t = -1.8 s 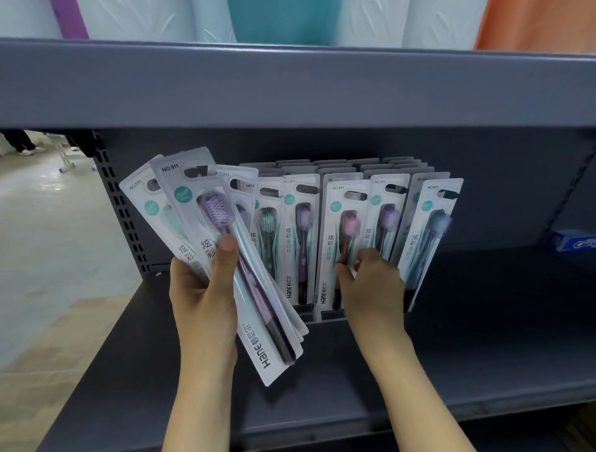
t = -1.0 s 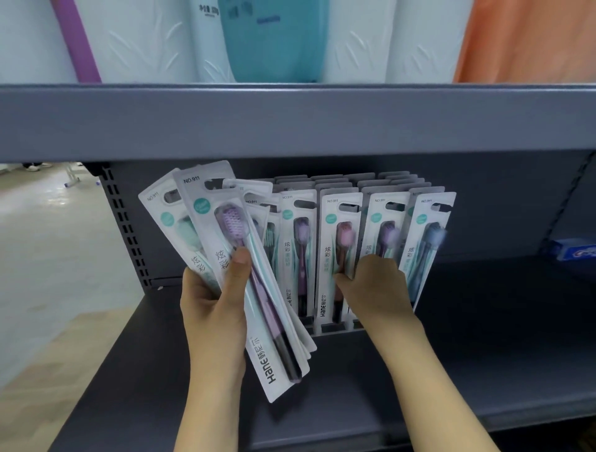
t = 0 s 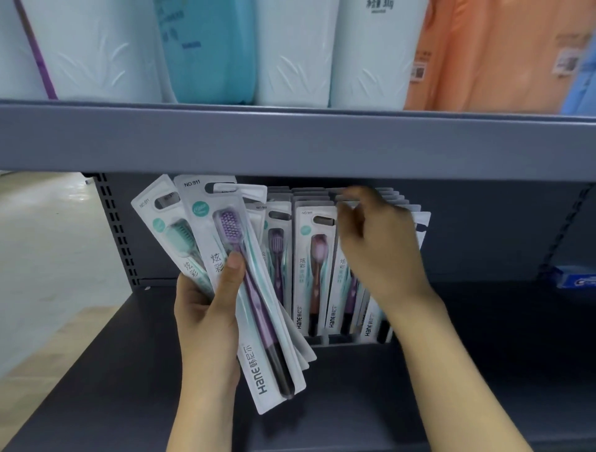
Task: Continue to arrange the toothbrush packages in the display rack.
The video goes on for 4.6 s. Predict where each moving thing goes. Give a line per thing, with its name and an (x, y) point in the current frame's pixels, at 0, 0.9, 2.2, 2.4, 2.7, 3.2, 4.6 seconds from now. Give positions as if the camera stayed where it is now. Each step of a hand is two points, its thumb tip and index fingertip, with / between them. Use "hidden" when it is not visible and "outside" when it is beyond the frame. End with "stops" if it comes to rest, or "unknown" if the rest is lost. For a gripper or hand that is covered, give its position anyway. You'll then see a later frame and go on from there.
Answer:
bunch of toothbrush packages: (237, 284) (278, 293) (251, 293) (246, 293) (265, 302) (258, 299) (214, 280)
purple toothbrush package: (352, 268) (357, 264) (281, 345) (287, 347) (281, 344) (246, 333) (198, 314)
blue toothbrush package: (251, 233) (290, 241) hidden hidden hidden (259, 251) (211, 238)
left hand: (237, 262)/(227, 257) (280, 266)/(264, 256) unknown
right hand: (343, 202)/(334, 188) (353, 202)/(356, 203) (262, 210)/(261, 206) (251, 213)/(251, 208) (230, 210)/(237, 208) (307, 185)/(294, 192) (372, 167)/(391, 186)

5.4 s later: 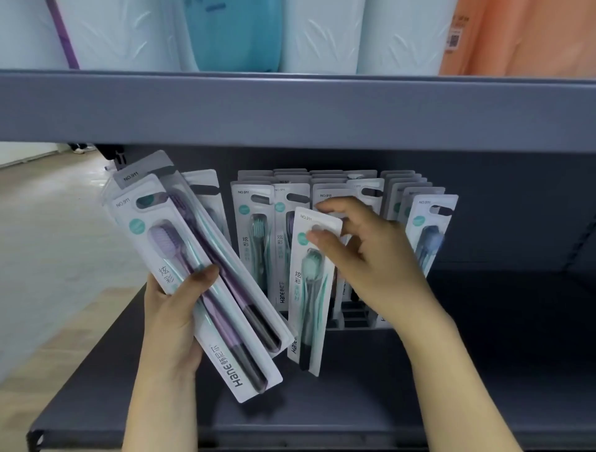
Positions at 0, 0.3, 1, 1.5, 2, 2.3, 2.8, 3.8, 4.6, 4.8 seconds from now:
bunch of toothbrush packages: (212, 259) (201, 258) (172, 252) (175, 255) (185, 255) (186, 258) (208, 266) (274, 257) (266, 258) (257, 259)
purple toothbrush package: (198, 291) (186, 290) (160, 280) (163, 280) (170, 280) (171, 284) (194, 290) (267, 279) (256, 284) (248, 288)
green toothbrush package: (310, 291) (305, 289) (242, 246) (235, 251) (244, 255) (246, 255) (255, 249) stops
purple toothbrush package: (366, 214) (366, 214) (366, 214) (366, 214) (366, 214) (366, 214) (366, 214) (367, 223) (394, 266) (385, 285)
blue toothbrush package: (212, 222) (205, 223) (181, 224) (187, 226) (197, 224) (199, 224) (224, 224) (286, 216) (279, 217) (268, 222)
left hand: (213, 273)/(203, 246) (203, 275)/(196, 247) (180, 276)/(169, 239) (179, 278)/(173, 240) (186, 279)/(182, 240) (184, 288)/(181, 243) (212, 294)/(203, 246) (292, 277)/(262, 233) (285, 281)/(256, 240) (277, 284)/(248, 243)
right hand: (307, 226)/(310, 211) (320, 234)/(309, 243) (262, 206)/(255, 217) (254, 212)/(243, 221) (255, 211)/(250, 219) (252, 207)/(264, 232) (278, 178)/(291, 201) (372, 164)/(390, 174) (409, 194)/(407, 210) (396, 218)/(393, 224)

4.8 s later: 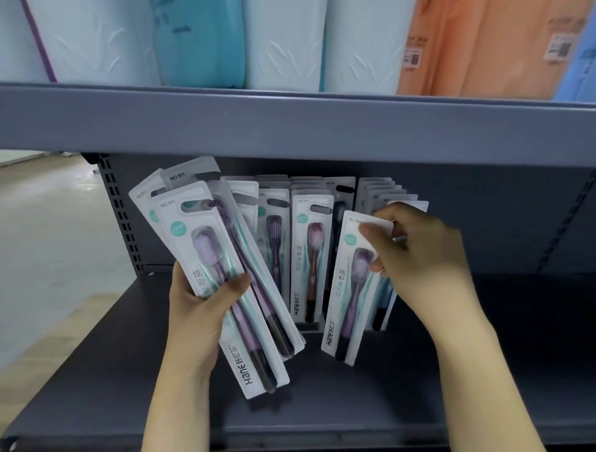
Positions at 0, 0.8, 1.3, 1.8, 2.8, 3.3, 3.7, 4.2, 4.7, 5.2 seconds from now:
bunch of toothbrush packages: (235, 263) (203, 264) (182, 261) (179, 260) (185, 255) (192, 280) (222, 288) (241, 289) (246, 279) (247, 269)
purple toothbrush package: (225, 291) (191, 293) (173, 290) (169, 287) (172, 280) (174, 304) (203, 309) (222, 311) (226, 303) (229, 296)
purple toothbrush package: (356, 287) (306, 255) (279, 264) (279, 261) (270, 255) (275, 257) stops
blue toothbrush package: (246, 226) (215, 229) (196, 228) (193, 228) (198, 224) (210, 247) (245, 257) (293, 278) (354, 235) (345, 236)
left hand: (253, 287)/(227, 247) (214, 290)/(192, 248) (198, 288)/(175, 249) (187, 284)/(174, 247) (190, 279)/(183, 242) (188, 307)/(209, 266) (226, 310)/(238, 267) (239, 317)/(252, 276) (251, 311)/(249, 260) (253, 296)/(249, 249)
right hand: (367, 223)/(364, 229) (326, 213)/(314, 219) (287, 230)/(288, 240) (285, 225)/(287, 237) (276, 213)/(275, 193) (260, 220)/(267, 204) (252, 219)/(259, 192) (300, 211)/(294, 217) (373, 190)/(386, 195) (355, 190)/(344, 183)

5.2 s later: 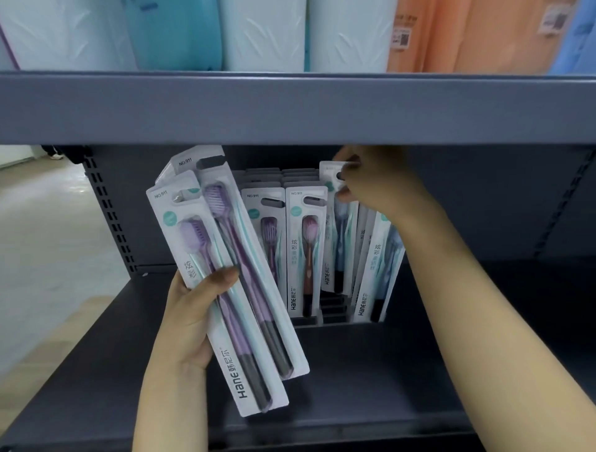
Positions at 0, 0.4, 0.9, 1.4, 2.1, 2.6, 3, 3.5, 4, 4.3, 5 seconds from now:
bunch of toothbrush packages: (237, 266) (237, 264) (237, 263) (268, 251) (273, 246) (268, 247) (267, 248) (266, 247) (261, 239) (265, 238) (267, 242)
purple toothbrush package: (220, 294) (219, 291) (219, 289) (251, 268) (259, 265) (255, 270) (254, 274) (255, 275) (251, 267) (256, 266) (256, 269)
left hand: (244, 293)/(240, 245) (250, 284)/(240, 242) (249, 283)/(240, 244) (276, 262)/(260, 223) (286, 255)/(266, 217) (282, 255)/(259, 218) (275, 260)/(257, 221) (281, 260)/(260, 225) (277, 253)/(253, 216) (279, 253)/(260, 216) (279, 259)/(260, 220)
right hand: (348, 181)/(336, 174) (325, 162)/(340, 179) (336, 161)/(354, 171) (332, 156)/(341, 173) (329, 170)/(342, 176) (332, 170)/(350, 182) (335, 172)/(354, 184) (335, 174)/(353, 189) (332, 170)/(351, 188) (338, 172)/(347, 188) (336, 175)/(346, 184)

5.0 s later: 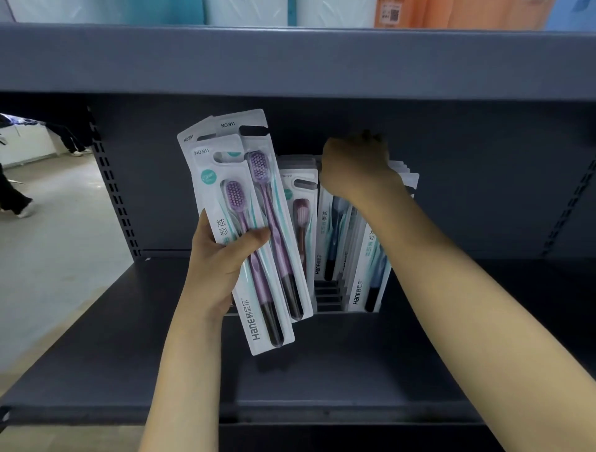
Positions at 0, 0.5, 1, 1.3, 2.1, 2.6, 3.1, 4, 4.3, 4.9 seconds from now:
blue toothbrush package: (335, 221) (335, 218) (335, 217) (336, 217) (337, 218) (338, 217) (337, 217) (334, 208) (337, 208) (338, 212)
left hand: (269, 235)/(253, 198) (275, 236)/(257, 202) (275, 232)/(257, 197) (267, 233)/(255, 197) (278, 235)/(259, 197) (276, 233)/(257, 196) (275, 236)/(258, 201) (274, 233)/(257, 196) (280, 240)/(260, 199) (273, 236)/(258, 202)
right hand: (331, 159)/(340, 166) (328, 160)/(339, 172) (333, 158)/(337, 167) (331, 159)/(341, 164) (333, 158)/(326, 164) (332, 155)/(332, 163) (332, 158)/(332, 164) (319, 143)/(321, 148) (327, 142)/(325, 152) (335, 146)/(331, 153)

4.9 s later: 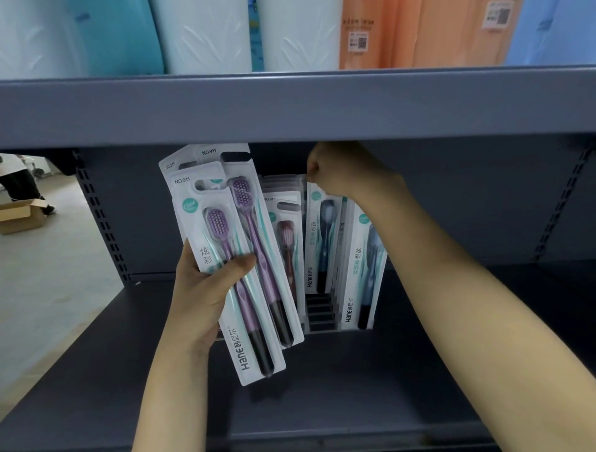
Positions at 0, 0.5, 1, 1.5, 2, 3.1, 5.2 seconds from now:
bunch of toothbrush packages: (244, 247) (242, 249) (234, 251) (239, 253) (230, 258) (208, 268) (173, 253)
purple toothbrush package: (232, 274) (231, 274) (223, 276) (228, 276) (220, 282) (201, 290) (164, 269)
left hand: (257, 261)/(240, 228) (259, 262)/(239, 225) (249, 264)/(232, 223) (250, 261)/(232, 224) (239, 269)/(231, 235) (216, 279)/(219, 244) (196, 252)/(173, 223)
right hand: (318, 165)/(315, 172) (309, 173)/(305, 178) (316, 179)/(316, 182) (301, 152)/(310, 157) (239, 247)/(242, 243) (220, 267)/(223, 260) unknown

